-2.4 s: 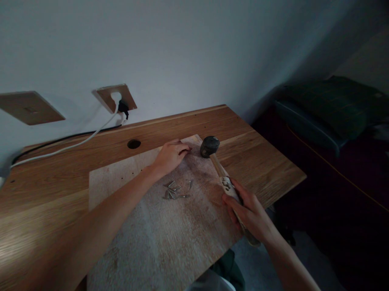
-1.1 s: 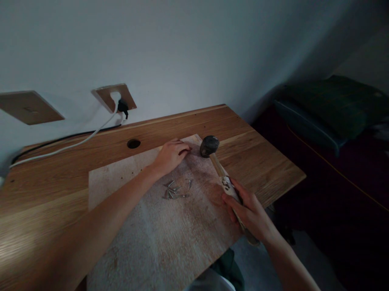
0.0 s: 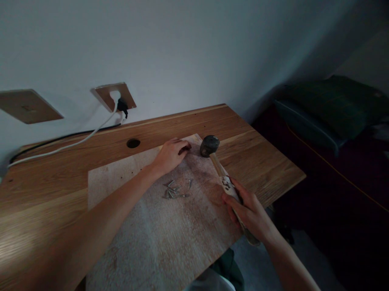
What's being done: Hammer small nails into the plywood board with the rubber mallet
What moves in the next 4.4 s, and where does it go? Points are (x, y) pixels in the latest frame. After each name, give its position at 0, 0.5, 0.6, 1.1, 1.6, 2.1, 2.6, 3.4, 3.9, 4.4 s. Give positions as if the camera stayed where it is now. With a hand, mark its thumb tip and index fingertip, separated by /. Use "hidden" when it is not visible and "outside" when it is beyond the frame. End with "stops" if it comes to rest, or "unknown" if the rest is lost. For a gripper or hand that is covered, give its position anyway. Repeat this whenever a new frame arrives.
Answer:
rubber mallet with wooden handle: (221, 173) (221, 173) (221, 173) (222, 173) (217, 171) (214, 167) (212, 169) (213, 172) (210, 172) (217, 174)
right hand: (220, 193)/(218, 182) (221, 194)/(219, 181) (221, 194)/(219, 181) (218, 190)/(221, 187) (215, 184)/(215, 184) (210, 181)/(212, 178) (208, 182)/(209, 178) (208, 185)/(208, 181) (208, 187)/(208, 181) (212, 187)/(212, 183)

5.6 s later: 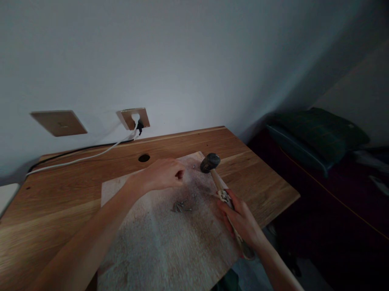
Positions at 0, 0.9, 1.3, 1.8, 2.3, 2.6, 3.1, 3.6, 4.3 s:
rubber mallet with wooden handle: (219, 187) (219, 187) (219, 188) (219, 187) (219, 187) (217, 187) (205, 188) stops
left hand: (177, 180)/(177, 182) (182, 170)/(187, 171) (185, 170)/(189, 171) (185, 170)/(189, 171) (183, 171)/(188, 164) stops
right hand: (217, 200)/(217, 201) (217, 200)/(216, 200) (217, 200)/(216, 200) (217, 200)/(217, 201) (216, 200)/(217, 201) (215, 200)/(213, 199) (203, 202)/(203, 196) stops

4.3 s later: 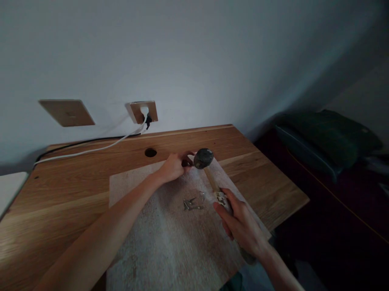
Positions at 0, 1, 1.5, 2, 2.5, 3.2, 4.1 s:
rubber mallet with wooden handle: (215, 188) (214, 189) (213, 188) (214, 188) (229, 194) stops
left hand: (188, 168)/(195, 158) (187, 168)/(195, 159) (188, 168)/(196, 159) (187, 169)/(196, 159) (189, 169)/(195, 156) (188, 199)/(185, 194) (175, 174)/(176, 176)
right hand: (214, 202)/(212, 195) (213, 202)/(211, 195) (213, 202)/(210, 196) (213, 202)/(211, 195) (226, 207)/(225, 203) stops

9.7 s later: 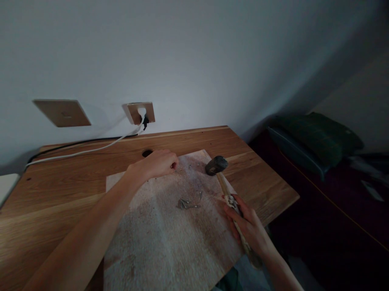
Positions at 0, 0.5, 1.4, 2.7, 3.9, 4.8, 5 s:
left hand: (169, 168)/(171, 172) (169, 166)/(170, 169) (175, 163)/(179, 166) (176, 162)/(177, 164) (182, 167)/(183, 169) (180, 170)/(182, 172) (180, 171)/(182, 171)

